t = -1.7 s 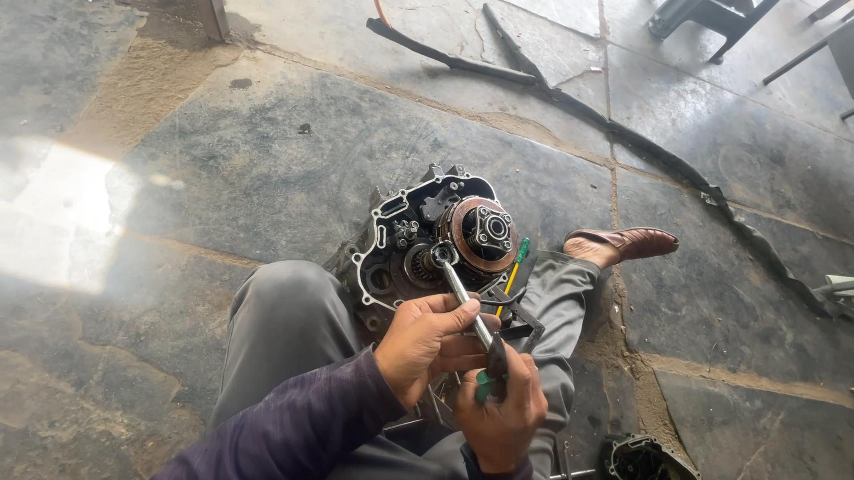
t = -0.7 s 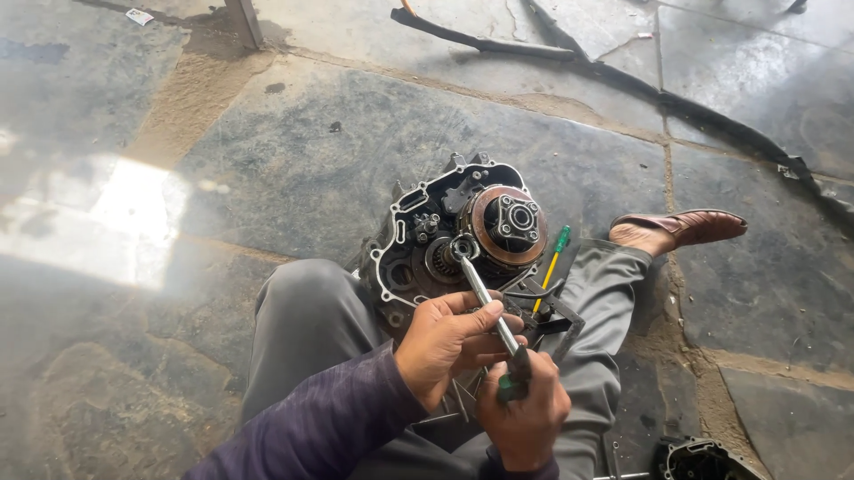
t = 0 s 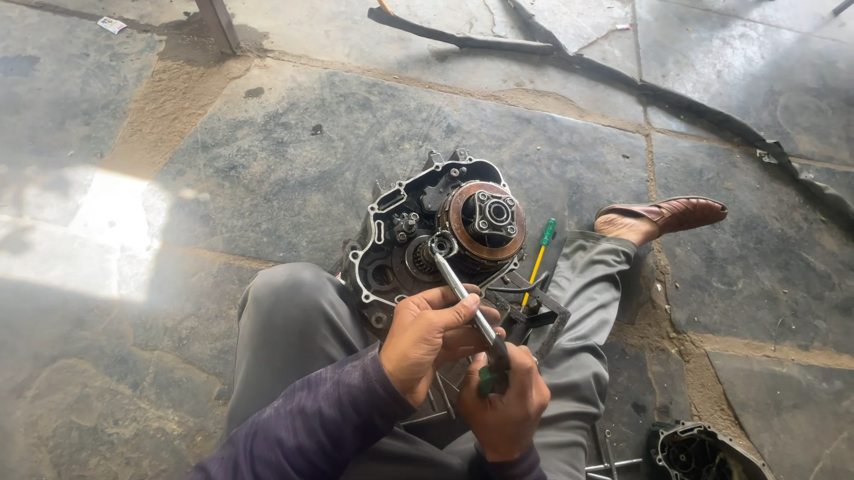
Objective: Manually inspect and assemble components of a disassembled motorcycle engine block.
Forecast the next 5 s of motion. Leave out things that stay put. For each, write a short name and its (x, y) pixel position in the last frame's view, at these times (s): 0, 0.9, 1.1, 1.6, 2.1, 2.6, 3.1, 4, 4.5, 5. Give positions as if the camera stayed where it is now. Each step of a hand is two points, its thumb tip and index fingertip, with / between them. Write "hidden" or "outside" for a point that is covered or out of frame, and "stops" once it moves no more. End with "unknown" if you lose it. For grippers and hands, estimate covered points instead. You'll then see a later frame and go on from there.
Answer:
steel chisel punch: (466, 300) (459, 304) (459, 298) (459, 304) (453, 299) (447, 292) (467, 311) (463, 306) (459, 300) (467, 306)
green-handled pliers: (495, 369) (489, 387) (485, 372) (484, 410) (457, 433) (458, 374) (490, 409) (488, 392) (482, 411) (494, 422)
left hand: (471, 300)/(478, 297) (461, 291)/(476, 290) (460, 292)/(475, 291) (461, 293)/(474, 296) (455, 289)/(470, 292) (451, 280)/(463, 291) (470, 297)/(476, 306) (468, 292)/(474, 305) (464, 290)/(474, 302) (472, 294)/(481, 308)
right hand: (482, 354)/(503, 351) (484, 366)/(500, 357) (478, 369)/(494, 348) (475, 372)/(488, 374) (459, 389)/(466, 389) (458, 369)/(472, 345) (479, 375)/(497, 373) (483, 368)/(500, 362) (478, 372)/(492, 378) (486, 380)/(503, 388)

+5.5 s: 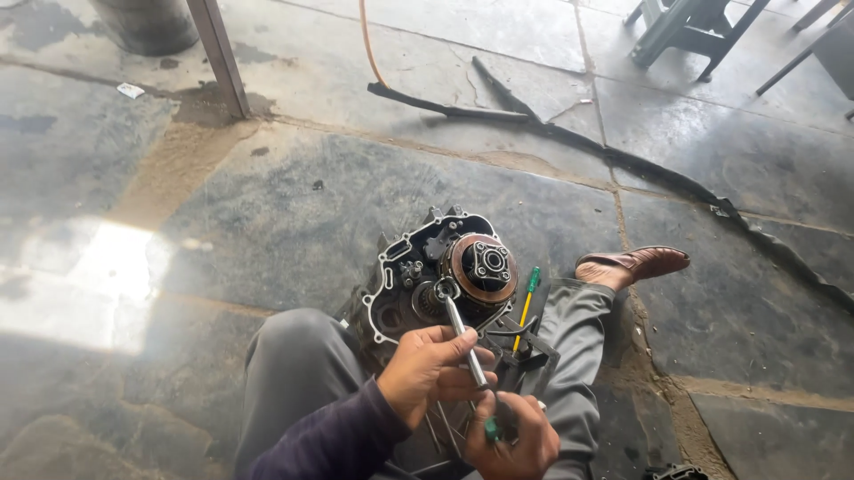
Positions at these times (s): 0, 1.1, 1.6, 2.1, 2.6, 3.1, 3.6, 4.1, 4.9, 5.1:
steel chisel punch: (466, 343) (461, 337) (446, 332) (453, 345) (451, 341) (449, 340) (444, 332) (451, 344) (451, 339) (449, 335)
green-handled pliers: (500, 424) (497, 412) (471, 423) (487, 434) (482, 443) (475, 437) (469, 412) (477, 431) (478, 428) (471, 411)
left hand: (469, 331)/(477, 345) (465, 324)/(473, 336) (450, 318)/(457, 334) (461, 332)/(465, 345) (457, 324)/(463, 344) (455, 326)/(464, 342) (452, 319)/(460, 342) (458, 329)/(464, 343) (459, 324)/(465, 344) (456, 322)/(463, 344)
right hand: (486, 391)/(504, 392) (478, 387)/(496, 381) (458, 400)/(473, 387) (475, 401)/(489, 405) (472, 404)/(486, 411) (465, 401)/(477, 407) (464, 404)/(477, 387) (466, 408)/(482, 402) (468, 401)/(484, 399) (464, 403)/(476, 391)

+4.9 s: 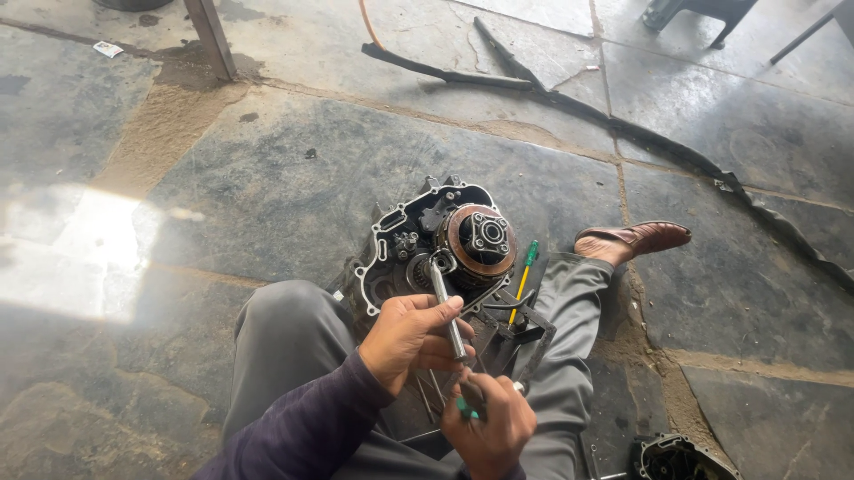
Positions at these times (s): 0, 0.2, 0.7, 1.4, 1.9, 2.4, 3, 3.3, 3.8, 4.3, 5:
steel chisel punch: (447, 312) (444, 308) (440, 307) (430, 295) (457, 324) (457, 321) (459, 314) (454, 311) (442, 298) (456, 320) (447, 311)
green-handled pliers: (471, 401) (465, 385) (460, 377) (445, 409) (490, 422) (489, 423) (494, 388) (485, 401) (476, 388) (496, 413) (470, 380)
left hand: (455, 297)/(460, 318) (452, 295)/(458, 317) (449, 294)/(455, 317) (435, 281)/(445, 296) (466, 312)/(471, 333) (464, 306)/(471, 328) (465, 303)/(472, 320) (460, 297)/(467, 314) (448, 285)/(457, 304) (463, 305)/(470, 329) (454, 298)/(460, 323)
right hand: (462, 375)/(478, 372) (458, 376)/(471, 365) (458, 372)/(471, 363) (449, 370)/(459, 375) (482, 375)/(497, 386) (482, 377)/(498, 389) (481, 361)/(501, 364) (471, 367)/(488, 373) (467, 363)/(482, 367) (482, 377)/(497, 390) (461, 369)/(475, 365)

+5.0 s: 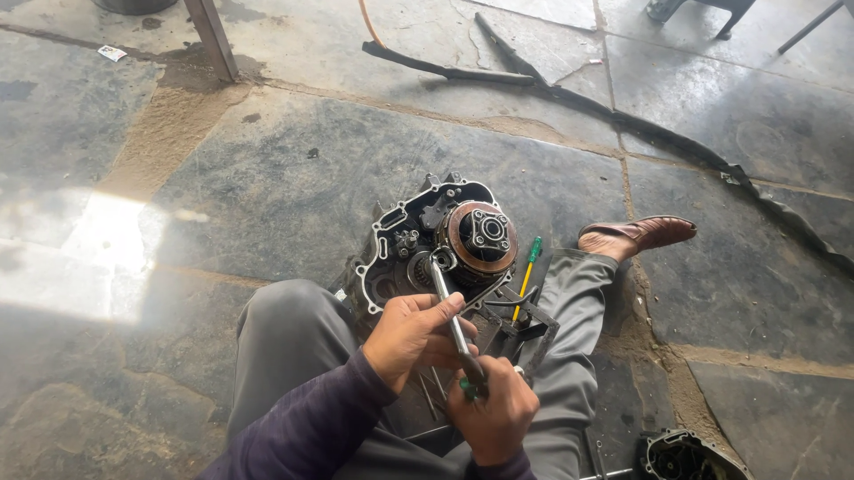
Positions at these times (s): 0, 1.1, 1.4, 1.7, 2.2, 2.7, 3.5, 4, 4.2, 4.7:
steel chisel punch: (450, 309) (456, 322) (458, 318) (457, 317) (452, 311) (459, 324) (451, 318) (442, 313) (441, 313) (432, 310)
green-handled pliers: (474, 379) (483, 419) (490, 418) (494, 418) (479, 401) (495, 416) (493, 415) (471, 398) (467, 403) (447, 386)
right hand: (465, 367)/(478, 363) (475, 376)/(488, 393) (481, 371)/(496, 391) (482, 369)/(500, 386) (471, 368)/(486, 372) (482, 376)/(499, 390) (476, 372)/(493, 384) (458, 371)/(475, 367) (459, 370)/(472, 375) (447, 376)/(457, 368)

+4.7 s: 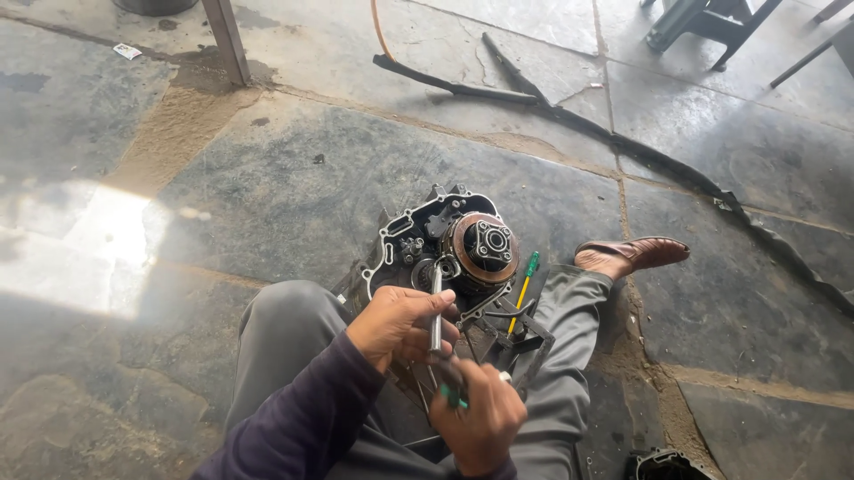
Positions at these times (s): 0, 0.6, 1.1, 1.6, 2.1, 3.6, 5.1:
steel chisel punch: (436, 309) (432, 305) (454, 325) (451, 320) (463, 319) (456, 316) (448, 317)
green-handled pliers: (450, 383) (450, 394) (466, 405) (469, 409) (478, 381) (489, 405) (524, 396)
left hand: (447, 291)/(453, 313) (442, 289)/(449, 311) (460, 308)/(467, 333) (458, 303)/(466, 327) (468, 304)/(475, 325) (460, 295)/(466, 316) (450, 314)/(462, 311)
right hand: (449, 373)/(460, 366) (447, 378)/(455, 369) (460, 376)/(470, 380) (462, 375)/(474, 382) (467, 368)/(485, 368) (477, 371)/(492, 378) (499, 422)/(523, 380)

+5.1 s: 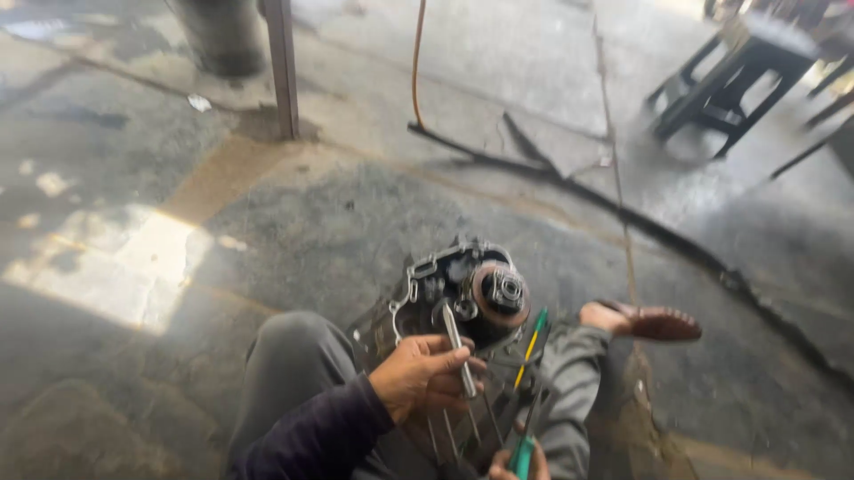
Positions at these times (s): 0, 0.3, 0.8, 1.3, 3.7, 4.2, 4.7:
green-handled pliers: (526, 447) (536, 471) outside (484, 478) hidden hidden outside
left hand: (462, 348)/(472, 348) (466, 347)/(481, 351) (456, 345)/(469, 347) (454, 347)/(466, 342) (449, 362)/(451, 356) (463, 379)/(464, 377) (459, 344)/(468, 340)
right hand: (498, 473)/(525, 430) outside/(538, 443) outside/(540, 460) (469, 452)/(505, 450) unknown

